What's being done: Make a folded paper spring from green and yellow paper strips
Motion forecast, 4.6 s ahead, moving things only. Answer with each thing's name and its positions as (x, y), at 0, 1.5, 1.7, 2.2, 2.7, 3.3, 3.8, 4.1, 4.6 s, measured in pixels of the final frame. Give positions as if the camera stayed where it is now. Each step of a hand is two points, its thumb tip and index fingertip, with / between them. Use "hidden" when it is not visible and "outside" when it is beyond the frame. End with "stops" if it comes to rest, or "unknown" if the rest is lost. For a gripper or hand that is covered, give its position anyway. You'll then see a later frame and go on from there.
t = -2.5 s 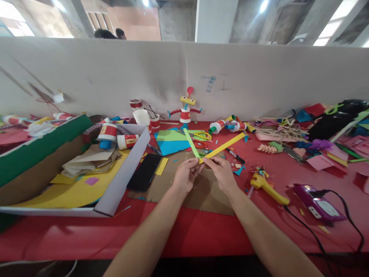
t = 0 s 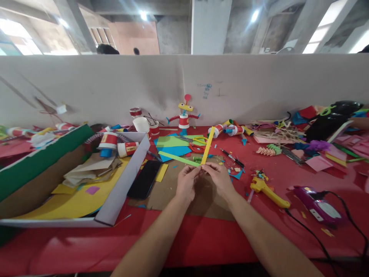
left hand: (202, 167)/(197, 169) (200, 166)/(198, 169) (202, 166)/(202, 168) (199, 164)/(197, 164) (201, 165)/(198, 162) (202, 166)/(199, 166) (202, 165)/(200, 165) (201, 166)/(198, 163) (201, 166)/(197, 161)

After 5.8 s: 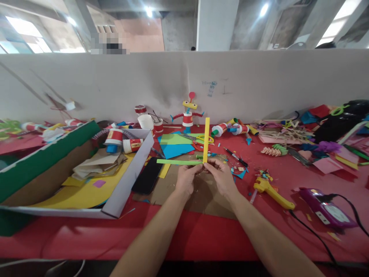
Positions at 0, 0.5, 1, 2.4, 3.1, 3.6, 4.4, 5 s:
right hand: (205, 163)/(204, 161) (205, 164)/(205, 163) (204, 166)/(202, 164) (202, 166)/(199, 168) (205, 164)/(203, 164) unknown

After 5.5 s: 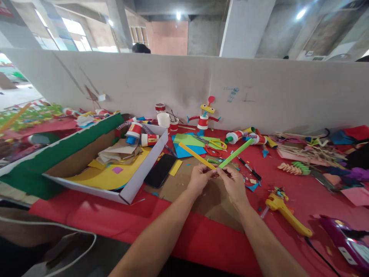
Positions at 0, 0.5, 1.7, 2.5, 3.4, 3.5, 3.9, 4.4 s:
left hand: (220, 170)/(219, 166) (220, 168)/(219, 167) (223, 167)/(219, 169) (215, 164)/(214, 164) (215, 166)/(215, 165) (216, 165)/(215, 164) (217, 167)/(215, 165) (219, 168)/(217, 165)

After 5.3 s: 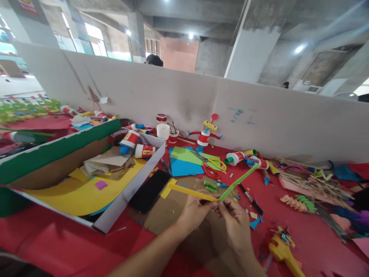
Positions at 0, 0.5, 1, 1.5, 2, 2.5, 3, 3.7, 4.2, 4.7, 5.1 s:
joined green and yellow paper strips: (219, 200) (217, 197) (217, 198) (214, 194) (219, 196) (217, 199) (219, 197) (220, 198) (218, 201) (216, 198) (215, 197)
left hand: (222, 204)/(220, 197) (217, 200)/(218, 194) (219, 200)/(218, 197) (215, 195)/(215, 194) (217, 198)/(217, 195) (216, 198)/(213, 196) (219, 201)/(218, 198) (217, 202)/(213, 197) (219, 204)/(212, 197) (217, 201)/(211, 195) (216, 199)/(213, 194)
right hand: (218, 202)/(217, 206) (217, 200)/(215, 199) (220, 197)/(217, 199) (222, 196)/(218, 193) (220, 197)/(219, 196) (217, 199)/(217, 198) (219, 199)/(218, 198) (220, 198)/(220, 198) (218, 201)/(218, 199) (217, 202)/(215, 196) (217, 201)/(214, 194)

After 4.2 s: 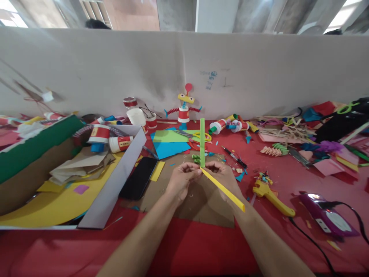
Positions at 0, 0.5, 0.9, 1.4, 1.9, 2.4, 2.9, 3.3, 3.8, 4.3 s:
left hand: (203, 170)/(197, 167) (201, 168)/(196, 165) (200, 167)/(197, 164) (199, 167)/(198, 164) (198, 164)/(195, 165) (201, 166)/(198, 165) stops

